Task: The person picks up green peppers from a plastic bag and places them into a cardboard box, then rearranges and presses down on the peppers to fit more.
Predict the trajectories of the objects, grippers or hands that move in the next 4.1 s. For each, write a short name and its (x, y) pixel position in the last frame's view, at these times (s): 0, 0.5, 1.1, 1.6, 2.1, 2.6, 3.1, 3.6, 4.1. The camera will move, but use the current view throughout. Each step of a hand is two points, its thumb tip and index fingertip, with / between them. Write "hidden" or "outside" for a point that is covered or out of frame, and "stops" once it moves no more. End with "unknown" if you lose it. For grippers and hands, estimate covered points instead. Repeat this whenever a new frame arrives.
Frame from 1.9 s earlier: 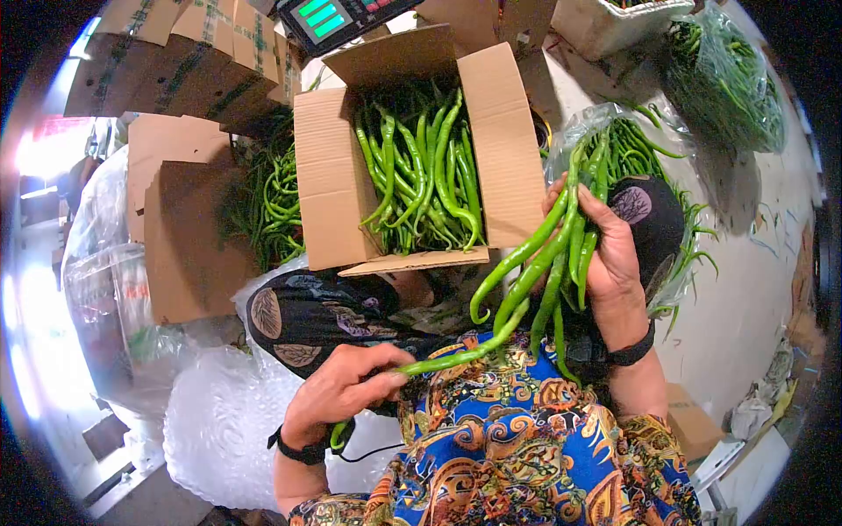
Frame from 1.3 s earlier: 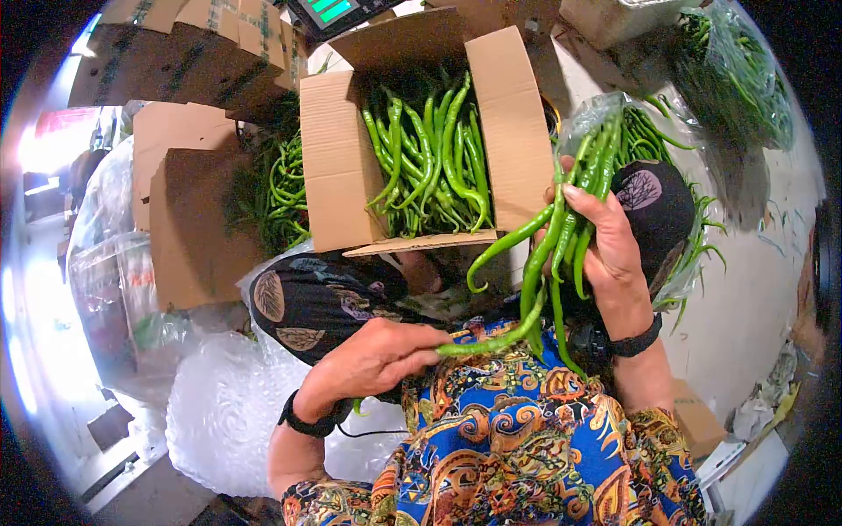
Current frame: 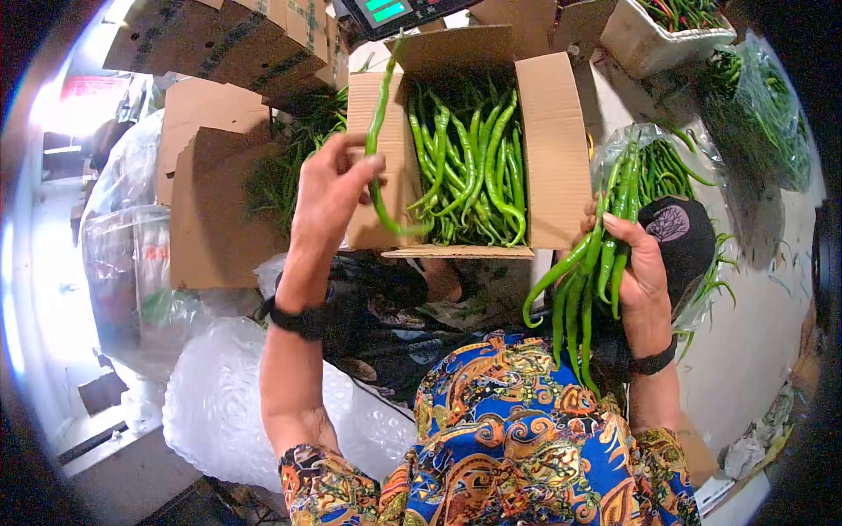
bunch of green peppers: (605, 237) (617, 244) (650, 213) (660, 211) (630, 212) (617, 199) (599, 204) (613, 210) (668, 193)
long green pepper: (374, 142) (426, 175) (426, 175) (426, 175) hidden hidden hidden hidden hidden
pair of long green peppers: hidden (585, 292) (567, 280) (462, 210) (453, 151) (462, 161) stops
hooked green pepper: (559, 270) (572, 261) (607, 208) (617, 201) (598, 249) (580, 239) (573, 199) hidden hidden
long thin green pepper: hidden (601, 314) (620, 280) (618, 275) (589, 292) (581, 274) (574, 273) (585, 264) (625, 182)
left hand: (382, 162)/(375, 147) (518, 282)/(520, 259) (561, 319)/(576, 300) (443, 253)/(475, 227) (442, 171)/(446, 161) (424, 179)/(422, 170) (562, 229)/(554, 221) (527, 218)/(521, 185) (619, 212)/(606, 201)
right hand: (608, 218)/(598, 200) (625, 215)/(610, 197) (676, 173)/(664, 154) (680, 165)/(662, 153) (642, 173)/(623, 155) (625, 179)/(603, 159) (602, 190)/(581, 171) (619, 190)/(596, 172) (667, 164)/(651, 150)

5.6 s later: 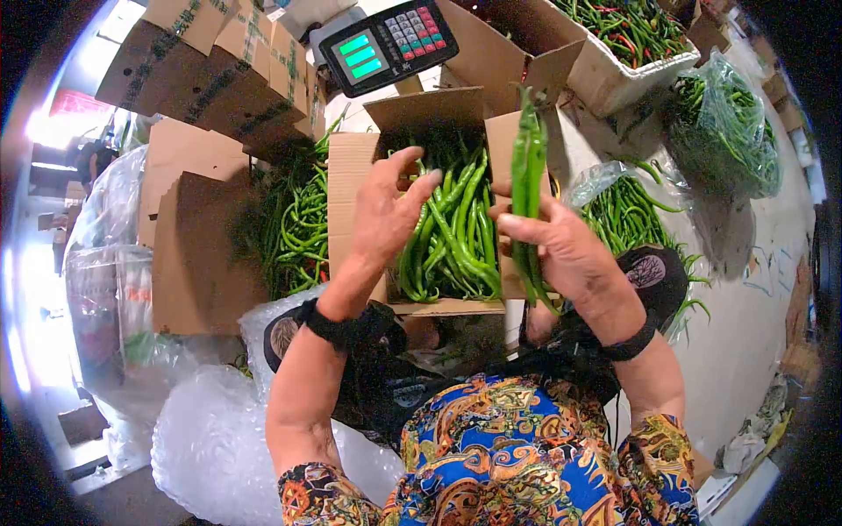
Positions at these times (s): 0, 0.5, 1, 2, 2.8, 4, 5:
bunch of green peppers: (529, 191) (457, 210) (396, 193) hidden hidden hidden hidden
slender green pepper: hidden (474, 227) (514, 197) hidden hidden hidden hidden
left hand: (439, 187)/(425, 167) (458, 204)/(461, 197) (399, 181)/(404, 174) (431, 189)/(428, 154) (448, 204)/(436, 171) (473, 258)/(482, 212) (513, 248)/(532, 215)
right hand: (506, 217)/(497, 189) (469, 229)/(451, 224) (490, 151)/(486, 165) (451, 232)/(451, 179) (457, 242)/(465, 189) (628, 257)/(639, 243) (597, 248)/(612, 231)

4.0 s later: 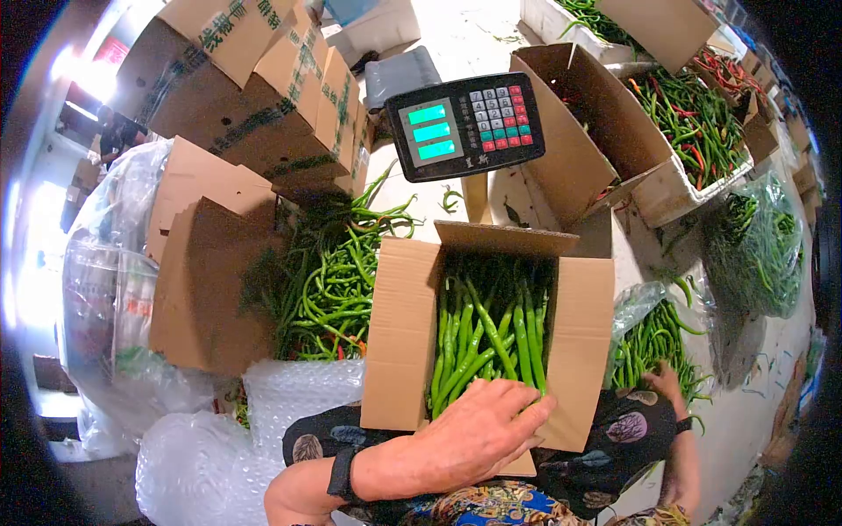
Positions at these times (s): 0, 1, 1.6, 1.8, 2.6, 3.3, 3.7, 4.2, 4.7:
bunch of green peppers: hidden hidden hidden hidden hidden (656, 379) (731, 393) (720, 468) (697, 441)
thick green pepper: hidden hidden hidden hidden hidden hidden hidden (716, 449) (507, 385)
left hand: (529, 441)/(549, 402) (561, 419)/(586, 386) (564, 421)/(585, 388) (572, 420)/(592, 390) (572, 419)/(589, 389) (579, 425)/(594, 396) (627, 478)/(641, 455) (714, 460)/(704, 448) (519, 380)/(521, 349)
right hand: (643, 375)/(655, 360) (617, 368)/(634, 347) (603, 369)/(619, 357) (601, 346)/(621, 334) (606, 353)/(618, 338) (653, 383)/(663, 368) (724, 407)/(719, 389) (711, 485)/(716, 451) (706, 450)/(686, 428)

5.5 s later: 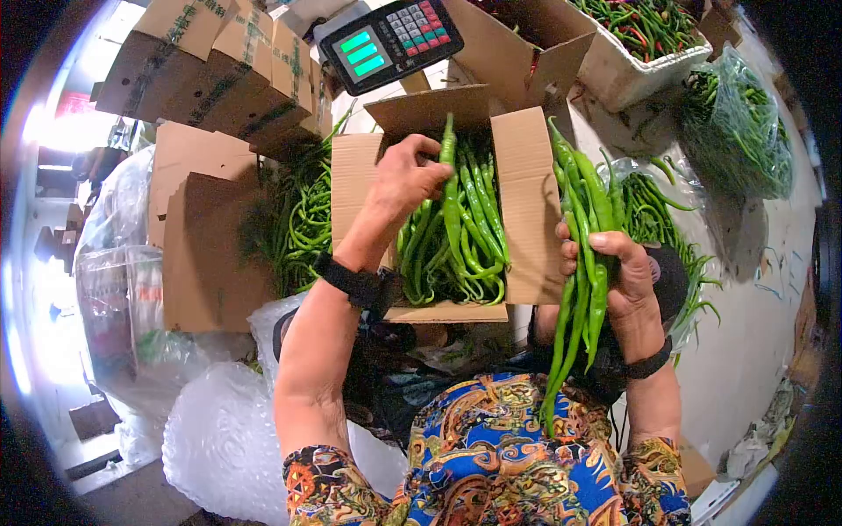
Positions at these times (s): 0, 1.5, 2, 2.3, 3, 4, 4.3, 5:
bunch of green peppers: (587, 237) (590, 241) (583, 241) (579, 240) (580, 239) (555, 245) (566, 242) (582, 241)
long green pepper: hidden hidden hidden hidden hidden (532, 257) (505, 239) (450, 191)
tapered green pepper: hidden hidden hidden hidden hidden (525, 170) (538, 178) (564, 175)
left hand: (451, 169)/(440, 155) (491, 265)/(483, 245) (473, 283)/(465, 281) (460, 288)/(458, 278) (479, 275)/(501, 215) (542, 283)/(520, 263) (492, 275)/(490, 269) (443, 231)/(444, 221)
right hand: (596, 235)/(564, 224) (590, 241)/(568, 223) (584, 240)/(561, 221) (581, 237)/(560, 219) (576, 240)/(559, 220) (554, 264)/(535, 225) (564, 262)/(542, 223) (585, 239)/(565, 214)

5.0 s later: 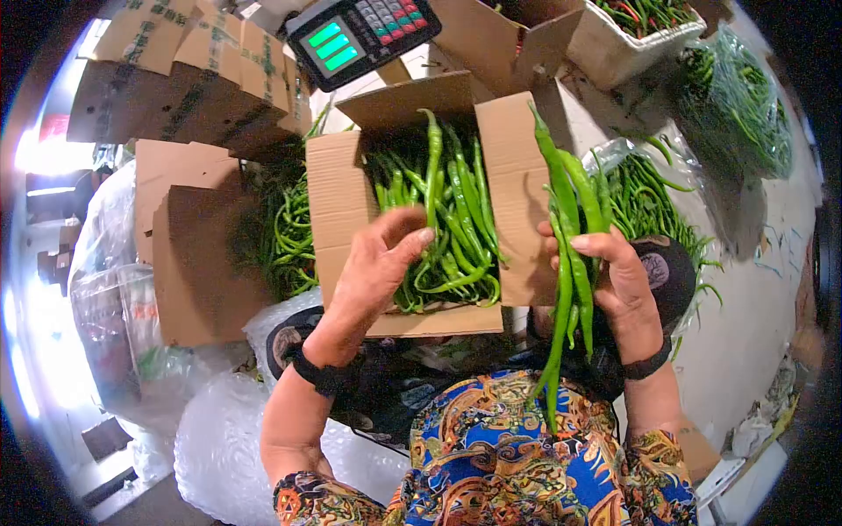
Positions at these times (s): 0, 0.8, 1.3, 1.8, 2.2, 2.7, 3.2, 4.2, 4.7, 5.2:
bunch of green peppers: (576, 239) (580, 235) (564, 242) (563, 238) (560, 240) (567, 240) (568, 238) (553, 242) (531, 244) (565, 218)
short green pepper: hidden (554, 259) (461, 254) (331, 234) hidden hidden hidden hidden hidden hidden
tapered green pepper: (555, 168) (533, 177) (505, 190) (501, 190) (493, 187) (441, 168) (427, 171) hidden hidden hidden
curved green pepper: hidden hidden hidden hidden hidden (555, 291) (561, 291) (505, 216) (464, 226) (405, 191)
left hand: (426, 236)/(427, 224) (564, 269)/(548, 247) (458, 244)/(471, 227) (322, 209)/(321, 190) (491, 221)/(511, 189) (449, 231)/(465, 202) (436, 190)/(416, 163) (490, 248)/(482, 248) (456, 252)/(444, 252) (412, 205)/(405, 208)
right hand: (580, 239)/(558, 209) (573, 238)/(559, 203) (553, 236)/(543, 214) (552, 230)/(550, 216) (552, 234)/(546, 218) (563, 234)/(556, 212) (563, 231)/(556, 213) (535, 240)/(530, 207) (513, 255)/(512, 223) (550, 203)/(544, 183)

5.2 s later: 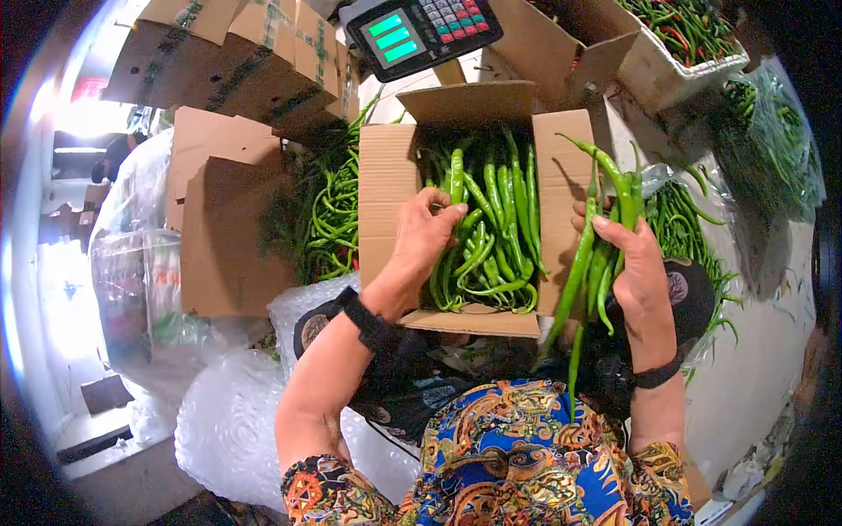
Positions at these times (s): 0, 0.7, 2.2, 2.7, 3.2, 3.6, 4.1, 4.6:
bunch of green peppers: (609, 237) (610, 237) (591, 240) (563, 249) (531, 251) (512, 274) (553, 265) (529, 230)
curved green pepper: (457, 191) (474, 195) hidden hidden hidden hidden hidden hidden
long straight green pepper: (576, 270) (533, 250) hidden hidden hidden hidden hidden hidden
long wavy green pepper: (579, 335) (577, 311) (486, 237) (501, 246) (489, 258) hidden hidden hidden
left hand: (462, 205)/(452, 207) (533, 274)/(531, 270) (494, 203)/(482, 197) (502, 205)/(479, 177) (489, 234)/(493, 196) (477, 242)/(491, 201) (495, 238)/(494, 202) (514, 247)/(504, 232)
right hand: (598, 220)/(592, 200) (606, 209)/(598, 193) (579, 220)/(576, 207) (541, 261)/(539, 243) (512, 289)/(518, 264) (520, 303)/(531, 274) (548, 275)/(524, 246) (526, 225)/(501, 208)

